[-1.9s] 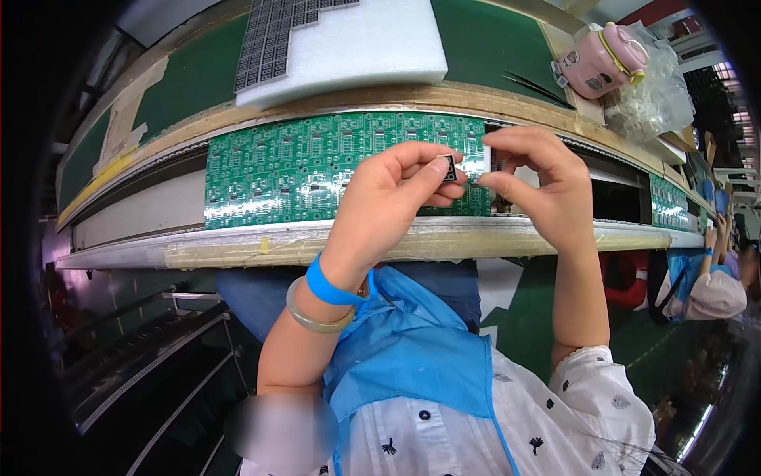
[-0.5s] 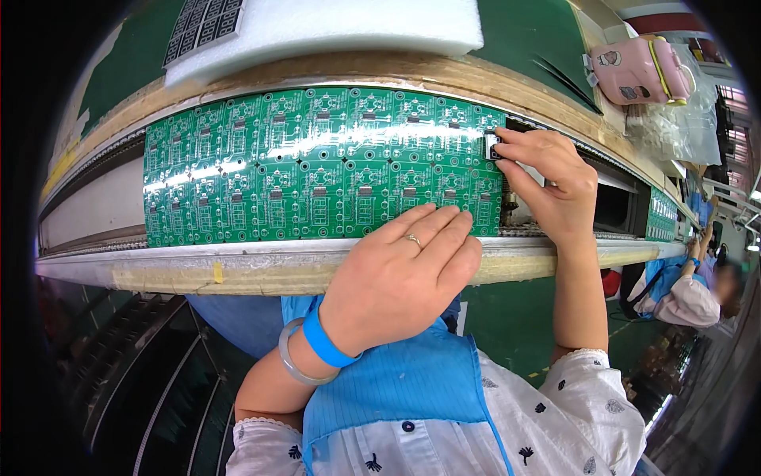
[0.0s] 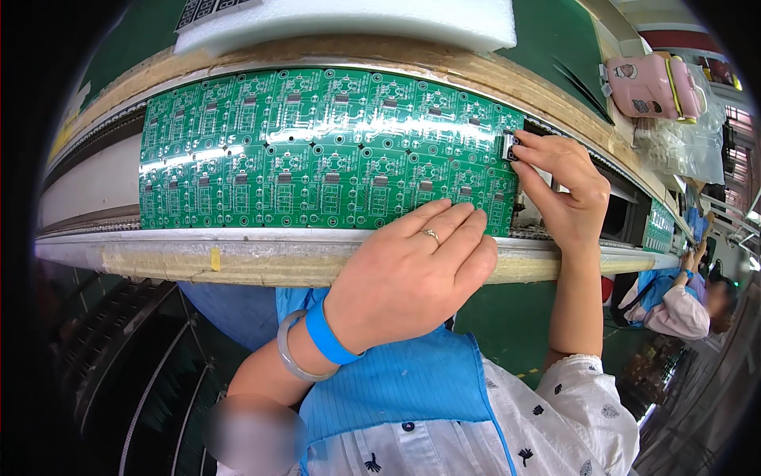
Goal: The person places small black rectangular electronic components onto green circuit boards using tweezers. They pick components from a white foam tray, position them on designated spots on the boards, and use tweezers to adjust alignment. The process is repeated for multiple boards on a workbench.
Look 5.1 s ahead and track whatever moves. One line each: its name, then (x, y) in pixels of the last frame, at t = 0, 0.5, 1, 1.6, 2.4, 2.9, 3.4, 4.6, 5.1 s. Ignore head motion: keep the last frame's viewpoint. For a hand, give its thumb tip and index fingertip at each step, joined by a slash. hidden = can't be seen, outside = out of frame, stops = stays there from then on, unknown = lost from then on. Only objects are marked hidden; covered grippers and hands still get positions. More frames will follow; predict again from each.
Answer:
black seven-segment display: (509, 146) (508, 145) (507, 145) (534, 150) (504, 150) (499, 150) (509, 147) stops
black seven-segment display: hidden hidden hidden (522, 249) hidden hidden (526, 264) (516, 293) (498, 209)
left hand: (472, 264)/(479, 243) (472, 263)/(480, 242) (466, 257)/(477, 239) (506, 265)/(510, 219) (460, 157)/(488, 138) (458, 157)/(488, 138) (475, 165)/(493, 146) (496, 276)/(497, 304) (456, 260)/(466, 234)
right hand: (517, 166)/(518, 148) (516, 164)/(517, 148) (512, 163)/(515, 150) (496, 291)/(510, 221) (488, 269)/(492, 265) (487, 273)/(491, 269) (525, 276)/(545, 248) (500, 303)/(524, 287) (500, 223)/(507, 209)

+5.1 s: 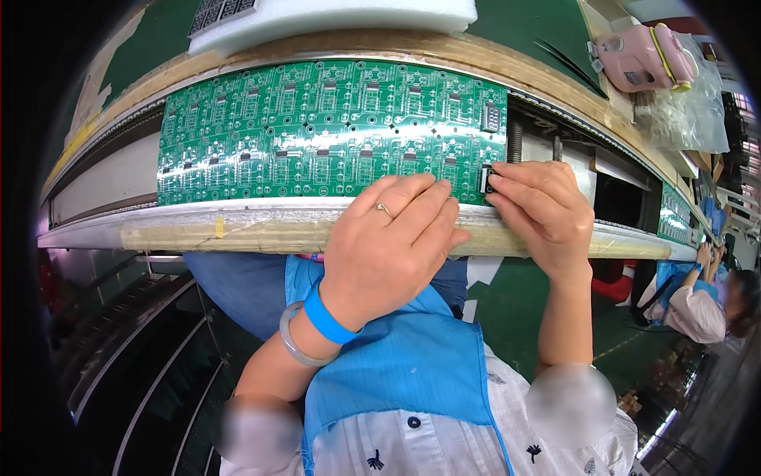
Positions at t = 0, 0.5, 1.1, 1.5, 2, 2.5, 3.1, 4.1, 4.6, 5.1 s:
black seven-segment display: hidden hidden hidden hidden hidden hidden outside (451, 244) (455, 109) (452, 107)
left hand: (449, 233)/(456, 203) (452, 230)/(454, 203) (456, 230)/(455, 206) (457, 229)/(455, 205) (457, 231)/(454, 207) (407, 69)/outside (405, 79)/outside (449, 236)/(446, 208) (431, 215)/(419, 191) (432, 212)/(420, 193)
right hand: (494, 197)/(498, 181) (499, 199)/(500, 182) (501, 197)/(502, 180) (500, 197)/(500, 180) (526, 137)/(525, 118) outside outside (464, 262)/(471, 241) (475, 132)/(471, 111) (474, 130)/(469, 107)

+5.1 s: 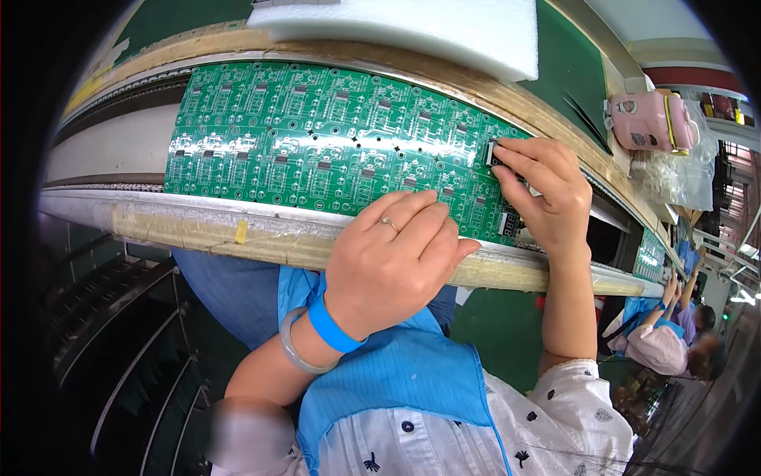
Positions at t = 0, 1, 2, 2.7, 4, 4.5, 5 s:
black seven-segment display: hidden hidden hidden hidden outside (402, 30) (459, 311)
left hand: (456, 244)/(451, 226) (466, 213)/(476, 194) (456, 162)/(478, 152) (455, 161)/(482, 156) (279, 3)/(276, 1) (324, 33)/(325, 17) (450, 308)/(450, 263)
right hand: (499, 171)/(501, 152) (542, 175)/(552, 155) (502, 204)/(482, 186) (497, 205)/(482, 190) (343, 2)/outside (421, 64)/(424, 21) (457, 326)/(466, 312)

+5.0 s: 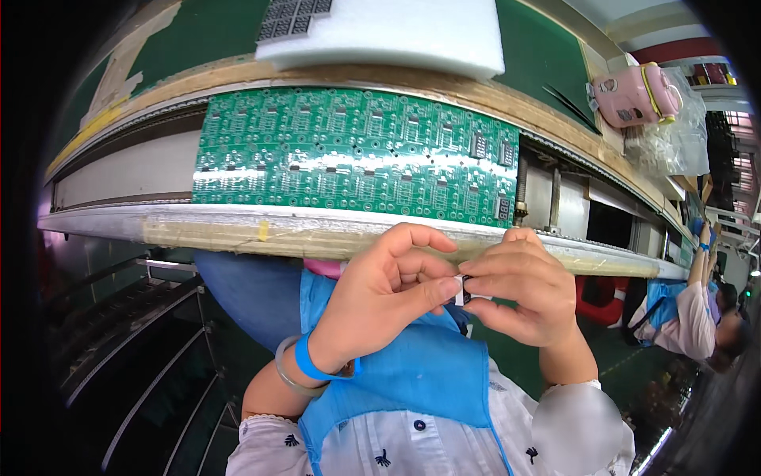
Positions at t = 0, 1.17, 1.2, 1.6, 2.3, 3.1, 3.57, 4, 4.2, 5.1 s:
black seven-segment display: (463, 289) (481, 201) (481, 201) (480, 202) (470, 205) (452, 205) (448, 205) (446, 203) (446, 203) (513, 171)
left hand: (453, 286)/(451, 246) (436, 243)/(429, 228) (436, 243)/(430, 228) (436, 244)/(430, 227) (461, 219)/(472, 201) (438, 217)/(464, 200) (435, 217)/(456, 196) (434, 215)/(454, 196) (434, 215)/(454, 198) (490, 164)/(517, 146)
right hand: (464, 306)/(468, 288) (493, 215)/(489, 201) (493, 215)/(489, 201) (490, 218)/(486, 202) (508, 206)/(517, 161) (509, 211)/(519, 174) (506, 213)/(518, 175) (507, 213)/(521, 176) (507, 212)/(520, 174) (579, 110)/(581, 93)

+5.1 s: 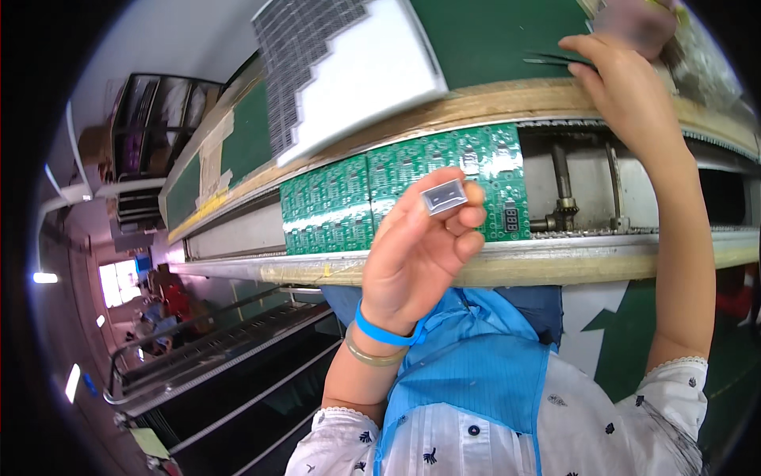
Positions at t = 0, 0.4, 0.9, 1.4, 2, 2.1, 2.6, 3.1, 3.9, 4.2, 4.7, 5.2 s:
black seven-segment display: (444, 198) (419, 205) (388, 238) (380, 242) (378, 245) (376, 247) (378, 262) (400, 288) (411, 298) (414, 299) stops
black tweezers: (564, 59) (541, 49) (431, 229) (453, 197) (409, 242) (409, 244) (413, 260) (442, 257) (456, 302) (458, 300) (459, 302) (453, 312)
left hand: (400, 207)/(450, 168) (378, 220)/(427, 168) (350, 253)/(390, 198) (337, 256)/(382, 206) (338, 255)/(373, 221) (335, 257)/(369, 223) (335, 269)/(370, 228) (389, 311)/(381, 266) (412, 310)/(395, 289) (416, 313)/(398, 288) stops
right hand: (580, 64)/(574, 42) (558, 68)/(549, 56) (461, 241)/(433, 210) (454, 233)/(442, 181) (399, 274)/(391, 223) (398, 276)/(390, 225) (400, 284)/(393, 238) (412, 285)/(417, 257) (441, 298)/(407, 278) (437, 301)/(415, 272) (432, 299)/(418, 274) (433, 308)/(408, 279)

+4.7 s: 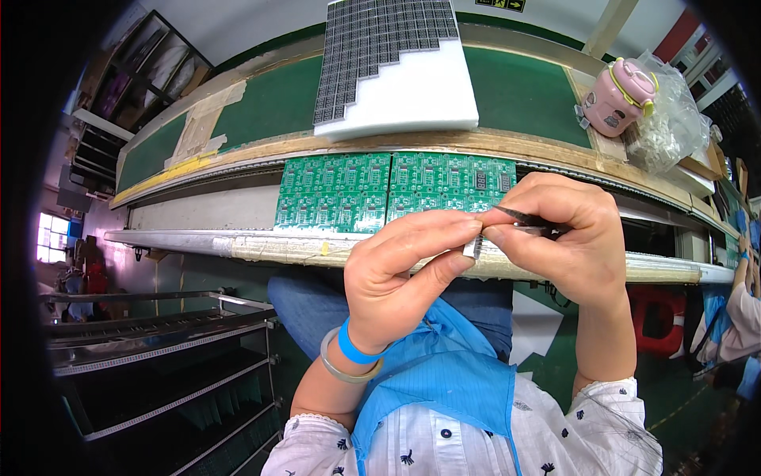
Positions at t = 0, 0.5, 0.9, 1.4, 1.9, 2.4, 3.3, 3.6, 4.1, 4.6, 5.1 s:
black seven-segment display: (474, 243) (472, 246) (474, 249) (471, 241) (476, 241) (478, 241) (477, 242) (455, 227) (469, 222) (469, 227) (469, 232)
black tweezers: (535, 223) (534, 226) (535, 229) (536, 230) (534, 238) (534, 242) (534, 239) (537, 109) (545, 98) hidden hidden
left hand: (468, 262)/(471, 227) (464, 263)/(470, 228) (464, 263)/(474, 231) (462, 256)/(469, 221) (467, 258)/(472, 219) (468, 258)/(475, 218) (468, 257)/(476, 221) (448, 249)/(453, 205) (459, 236)/(469, 202) (456, 236)/(472, 216) (454, 240)/(473, 220)
right hand: (495, 237)/(489, 217) (496, 245)/(485, 217) (499, 247)/(490, 219) (501, 241)/(487, 211) (497, 243)/(488, 215) (499, 237)/(490, 215) (500, 238)/(490, 217) (526, 120)/(524, 101) (529, 176)/(529, 162) (514, 236)/(515, 198) (514, 235)/(517, 197)

